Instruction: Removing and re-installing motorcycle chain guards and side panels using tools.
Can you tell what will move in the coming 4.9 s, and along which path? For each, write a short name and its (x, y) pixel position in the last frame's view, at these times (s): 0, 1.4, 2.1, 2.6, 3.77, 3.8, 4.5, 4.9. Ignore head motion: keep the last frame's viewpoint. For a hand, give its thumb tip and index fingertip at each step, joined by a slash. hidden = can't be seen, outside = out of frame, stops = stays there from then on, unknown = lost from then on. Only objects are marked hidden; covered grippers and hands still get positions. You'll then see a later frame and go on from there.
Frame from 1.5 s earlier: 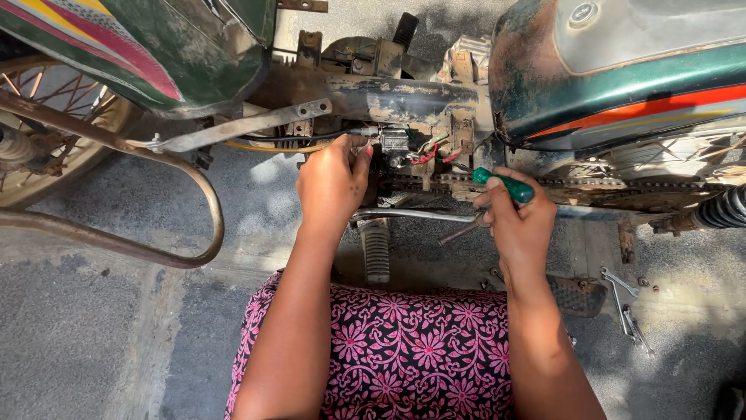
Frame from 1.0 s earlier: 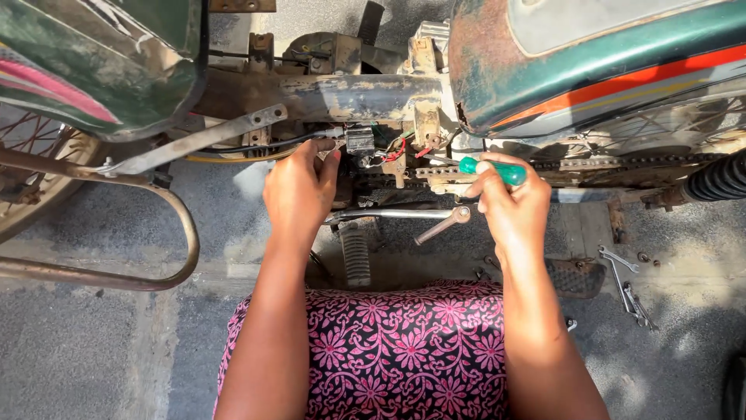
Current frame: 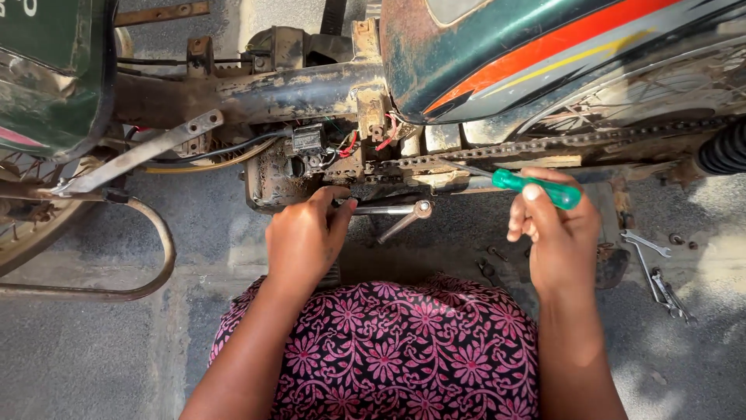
green-handled screwdriver: (507, 181) (458, 188) (463, 185) (461, 185) (454, 194) (454, 192) (460, 184) (452, 190)
left hand: (353, 203)/(344, 194) (370, 211)/(371, 197) (368, 210)/(368, 197) (366, 211)/(364, 199) (369, 207)/(371, 195) stops
right hand: (529, 190)/(525, 176) (466, 204)/(470, 184) (468, 199)/(472, 182) (468, 195)/(472, 181) (462, 204)/(466, 188) (461, 205)/(465, 188) (466, 193)/(471, 178) (458, 198)/(462, 186)

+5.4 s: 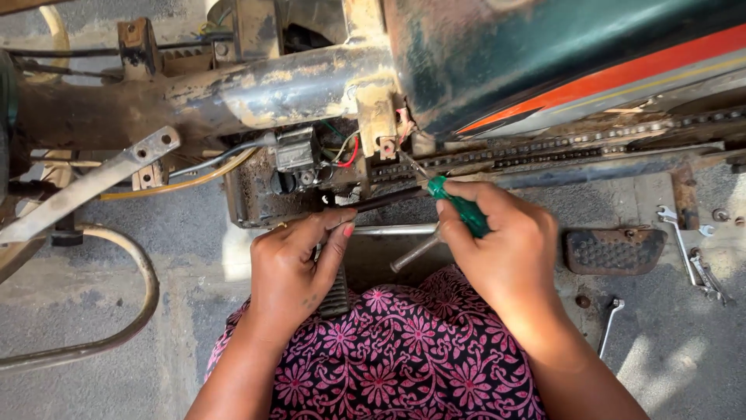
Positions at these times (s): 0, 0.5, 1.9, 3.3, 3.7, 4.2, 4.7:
green-handled screwdriver: (442, 189) (447, 188) (473, 155) (481, 152) (475, 154) (485, 151) (482, 156)
left hand: (347, 227)/(347, 214) (339, 226)/(341, 213) (329, 229)/(330, 213) (326, 226)/(326, 212) (330, 226)/(328, 214) stops
right hand: (445, 201)/(453, 183) (454, 204)/(460, 185) (484, 155)/(491, 143) (491, 149)/(489, 151) (488, 151)/(495, 145) (508, 140)/(499, 155) (505, 147)/(499, 144)

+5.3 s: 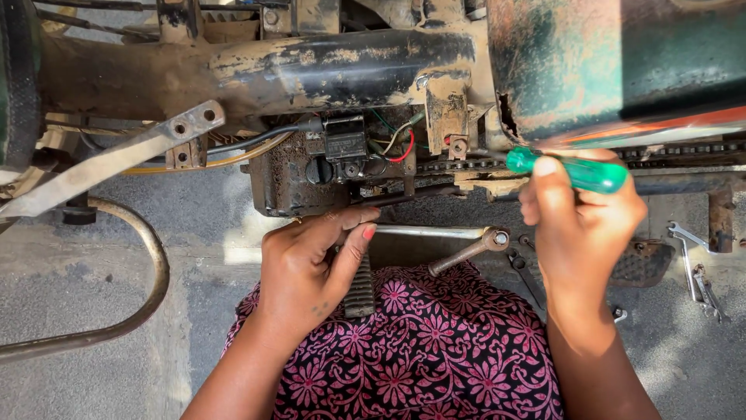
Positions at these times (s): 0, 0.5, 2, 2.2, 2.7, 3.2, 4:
green-handled screwdriver: (529, 162) (580, 174) (500, 195) (547, 200) (548, 204) (536, 205) (536, 221)
right hand: (548, 160)/(553, 158) (592, 174)/(612, 164) (514, 198)/(518, 197) (560, 198)/(568, 193) (565, 206)/(575, 193) (550, 209)/(558, 202) (547, 229)/(554, 223)

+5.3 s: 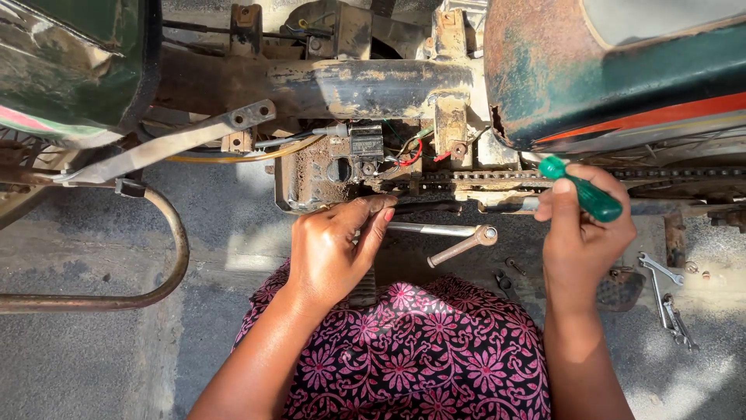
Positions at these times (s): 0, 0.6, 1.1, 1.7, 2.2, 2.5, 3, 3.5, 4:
green-handled screwdriver: (556, 170) (538, 169) (522, 167) (512, 169) (498, 174) (531, 181) (504, 189) (565, 197) (598, 324)
left hand: (388, 212)/(388, 201) (388, 212)/(388, 201) (392, 211)/(392, 200) (390, 214)/(391, 202) (392, 213)/(391, 202) (392, 213)/(393, 200) (389, 213)/(389, 202) (382, 209)/(382, 199) (331, 189)/(327, 180)
right hand: (563, 183)/(573, 171) (553, 176)/(555, 167) (531, 173)/(536, 163) (526, 175)/(526, 163) (509, 182)/(510, 170) (550, 188)/(549, 183) (520, 193)/(519, 181) (591, 209)/(586, 199) (588, 333)/(602, 323)

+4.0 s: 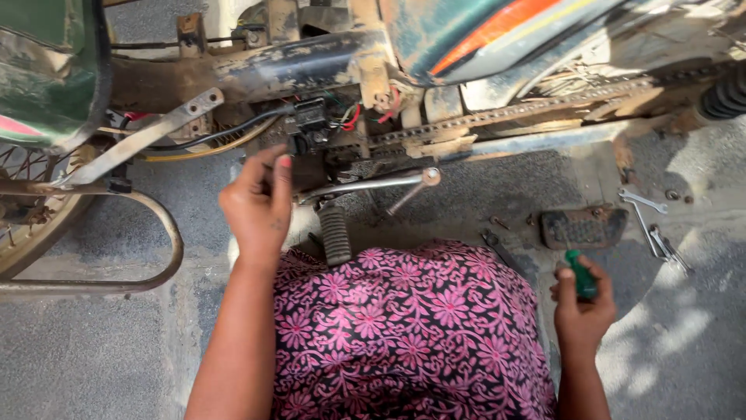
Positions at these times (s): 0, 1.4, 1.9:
green-handled screwdriver: (575, 262) (462, 205) (457, 194)
left hand: (284, 158)/(280, 151) (212, 333)/(220, 319) (194, 327)/(210, 310)
right hand: (566, 272)/(579, 262) (463, 225)/(471, 202) (453, 214)/(463, 190)

